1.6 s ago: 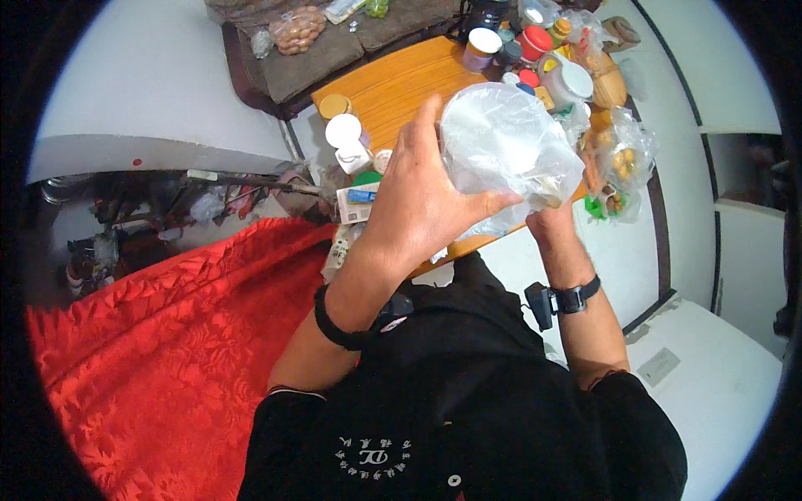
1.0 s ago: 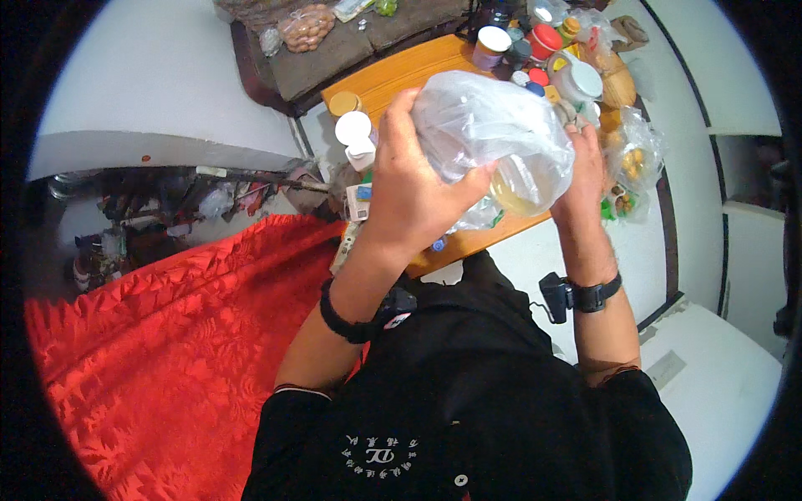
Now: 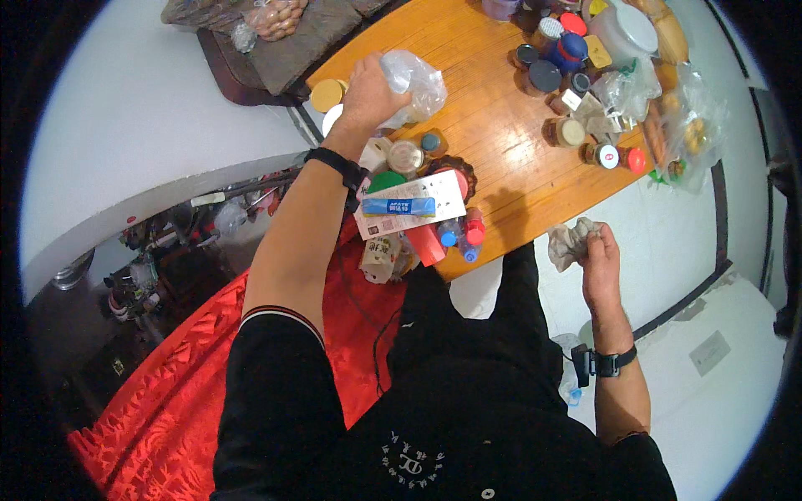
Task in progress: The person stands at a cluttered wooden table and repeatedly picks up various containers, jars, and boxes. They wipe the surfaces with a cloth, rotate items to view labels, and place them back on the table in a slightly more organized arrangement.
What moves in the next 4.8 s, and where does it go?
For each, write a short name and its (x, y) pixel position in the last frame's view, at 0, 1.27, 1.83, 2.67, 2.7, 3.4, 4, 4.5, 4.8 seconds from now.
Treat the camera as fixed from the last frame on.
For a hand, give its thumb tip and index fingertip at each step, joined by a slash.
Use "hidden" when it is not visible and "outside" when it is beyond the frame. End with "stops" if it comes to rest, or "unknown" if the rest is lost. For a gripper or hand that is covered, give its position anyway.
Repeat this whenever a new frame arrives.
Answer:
jar wrapped in clear plastic bag: (411, 88) (414, 106) (400, 103) stops
gray wiping cloth: (570, 243) (553, 254) (591, 230) (630, 289) (629, 285) (631, 81) hidden hidden hidden
purple and gold can with white lid: (500, 8) (500, 8) (500, 8) (500, 8) (500, 8) (500, 8) outside outside outside
left hand: (407, 94)/(378, 57) (404, 120)/(409, 75) (373, 182)/(340, 146) (474, 333)/(460, 312) (473, 334)/(459, 313) (549, 286)/(529, 268) (555, 287)/(538, 276) (553, 299)/(538, 293) (544, 297)/(529, 291)
right hand: (591, 232)/(579, 230) (566, 246)/(559, 247) (604, 222)/(596, 221) (637, 268)/(632, 274) (636, 264)/(633, 270) (634, 66)/(624, 57) outside outside outside

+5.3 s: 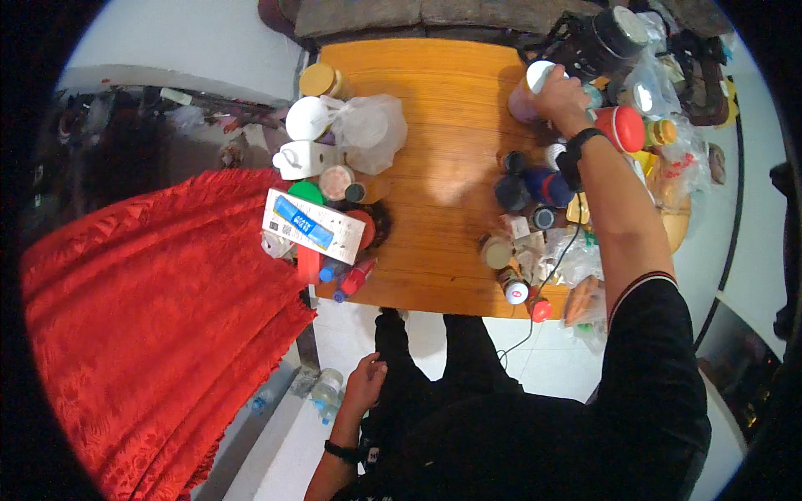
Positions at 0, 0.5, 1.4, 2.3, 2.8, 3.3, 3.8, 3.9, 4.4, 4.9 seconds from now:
gray wiping cloth: hidden hidden hidden (232, 493) (225, 499) outside (193, 449) (202, 460) (268, 496) (284, 494)
purple and gold can with white lid: (533, 91) (528, 96) (470, 177) (306, 369) (304, 351) (271, 346) (284, 334) (294, 340) (319, 354) (326, 352)
left hand: (385, 368)/(377, 355) (392, 367)/(384, 355) (382, 354)/(376, 337) (215, 321)/(283, 332) (214, 315)/(274, 324) (186, 291)/(256, 314) (218, 275)/(268, 313) (233, 279)/(281, 321) (234, 296)/(291, 326) (232, 307)/(291, 318)
right hand: (528, 91)/(560, 73) (523, 101)/(548, 67) (462, 201)/(480, 142) (249, 481)/(174, 457) (242, 489)/(155, 444) (181, 488)/(185, 442) (191, 450)/(161, 387) (200, 460)/(164, 393) (241, 484)/(245, 444) (249, 478)/(277, 448)

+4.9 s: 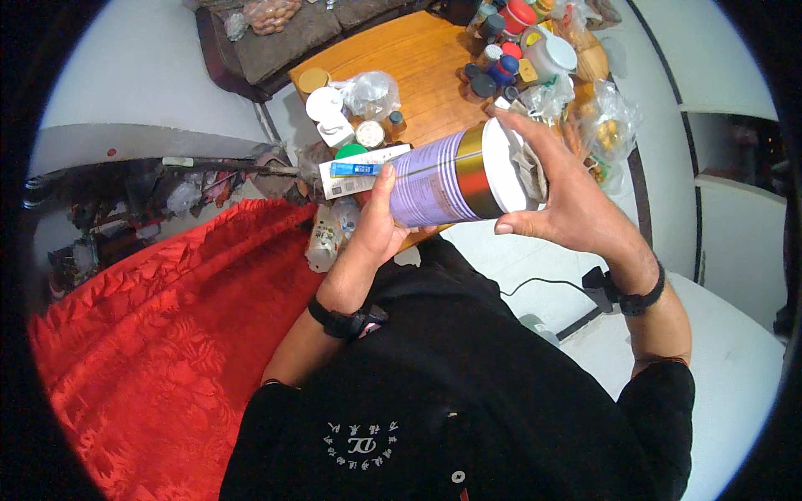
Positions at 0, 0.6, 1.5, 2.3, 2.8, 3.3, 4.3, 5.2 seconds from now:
gray wiping cloth: (530, 172) (491, 124) hidden hidden hidden (494, 104) (494, 89) (452, 182)
purple and gold can with white lid: (457, 178) (428, 150) (427, 153) (421, 168) (433, 155) (437, 151) (442, 144) (443, 247)
left hand: (381, 163)/(424, 159) (357, 143)/(414, 148) (345, 150)/(399, 142) (367, 146)/(415, 146) (364, 152)/(412, 153) (372, 148)/(422, 154) (379, 148)/(432, 153) (437, 189)/(442, 180)
right hand: (493, 241)/(501, 111) (460, 147)/(473, 64) (466, 72)/(452, 73) (414, 103)/(415, 61) (459, 74)/(449, 78) (473, 91)/(466, 83) (507, 63)/(477, 47) (452, 165)/(439, 165)

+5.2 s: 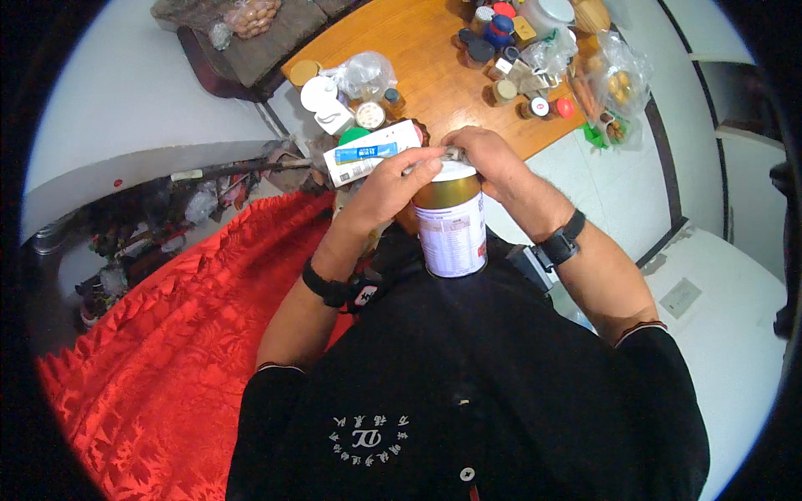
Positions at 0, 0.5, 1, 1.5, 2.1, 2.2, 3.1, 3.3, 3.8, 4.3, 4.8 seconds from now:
gray wiping cloth: (454, 154) (458, 155) (461, 168) (466, 176) (496, 164) (477, 172) (458, 120) (511, 100) (578, 65) (598, 66) (588, 73)
purple and gold can with white lid: (451, 223) (455, 225) (462, 232) (461, 237) (456, 232) (453, 229) (414, 140) (435, 118) (472, 70) (485, 58) (485, 66)
left hand: (434, 164)/(442, 153) (439, 163)/(441, 153) (444, 174)/(444, 159) (458, 182)/(452, 170) (460, 176)/(456, 174) (454, 168)/(452, 166) (359, 96)/(383, 103) (349, 78)/(385, 80) (389, 55)/(378, 22) (358, 7)/(423, 18) (387, 19)/(401, 10)
right hand: (450, 136)/(437, 138) (460, 146)/(472, 156) (472, 163)/(450, 159) (477, 177)/(456, 169) (505, 159)/(487, 155) (479, 180)/(478, 167) (474, 138)/(469, 108) (516, 107)/(501, 91) (560, 68)/(515, 57) (570, 76)/(564, 44) (561, 79)/(513, 68)

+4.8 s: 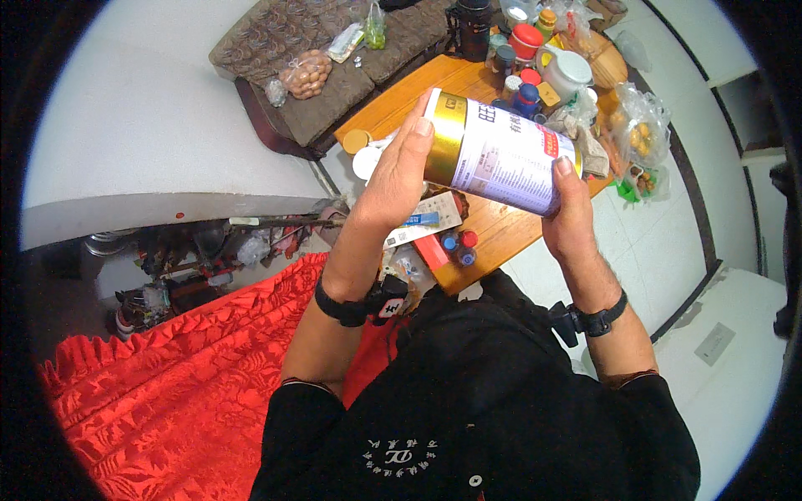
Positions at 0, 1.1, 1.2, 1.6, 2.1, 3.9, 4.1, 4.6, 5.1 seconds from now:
gray wiping cloth: (586, 145) (539, 116) (539, 127) (537, 110) hidden (543, 116) (544, 116) (554, 122) (538, 111)
purple and gold can with white lid: (499, 153) (480, 148) (483, 156) (472, 135) (485, 126) (468, 150) (467, 149) (482, 150) (478, 139)
left hand: (419, 120)/(432, 104) (412, 116)/(425, 69) (415, 121)/(430, 82) (379, 89)/(395, 47) (512, 348)/(596, 243) (405, 150)/(384, 94) (410, 150)/(390, 92) (426, 147)/(413, 90) (427, 167)/(398, 79)
right hand: (561, 157)/(526, 149) (555, 123)/(510, 122) (551, 132)/(506, 134) (552, 114)/(507, 114) (563, 119)/(514, 117) (542, 128)/(514, 123) (542, 127)/(513, 123) (554, 133)/(521, 131) (557, 114)/(514, 114)

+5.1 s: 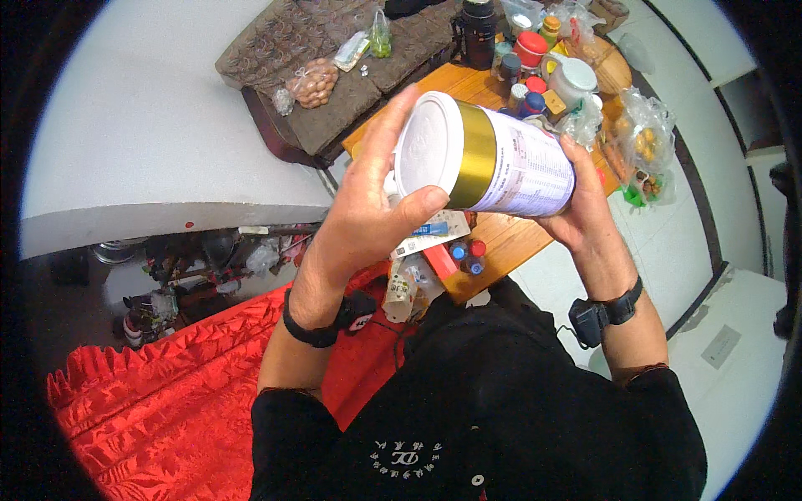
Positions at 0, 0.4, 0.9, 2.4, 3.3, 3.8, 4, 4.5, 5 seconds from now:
gray wiping cloth: (546, 127) (534, 112) (503, 138) (528, 115) (509, 83) (381, 166) (438, 174) (466, 180) (487, 185)
purple and gold can with white lid: (489, 158) (469, 172) (446, 167) (475, 168) (459, 159) (427, 160) (408, 165) (412, 129) (330, 120)
left hand: (440, 190)/(409, 98) (444, 188)/(411, 115) (417, 183)/(383, 121) (387, 130)/(407, 107) (419, 137)/(404, 123) (384, 155)/(378, 146) (370, 159)/(369, 153) (414, 145)/(372, 118) (327, 120)/(304, 107)
right hand: (565, 130)/(523, 129) (520, 148)/(518, 129) (513, 167)/(518, 155) (542, 145)/(510, 142) (513, 111)/(508, 103) (406, 195)/(391, 181) (459, 165)/(446, 150) (455, 133)/(448, 130) (487, 186)/(480, 187)

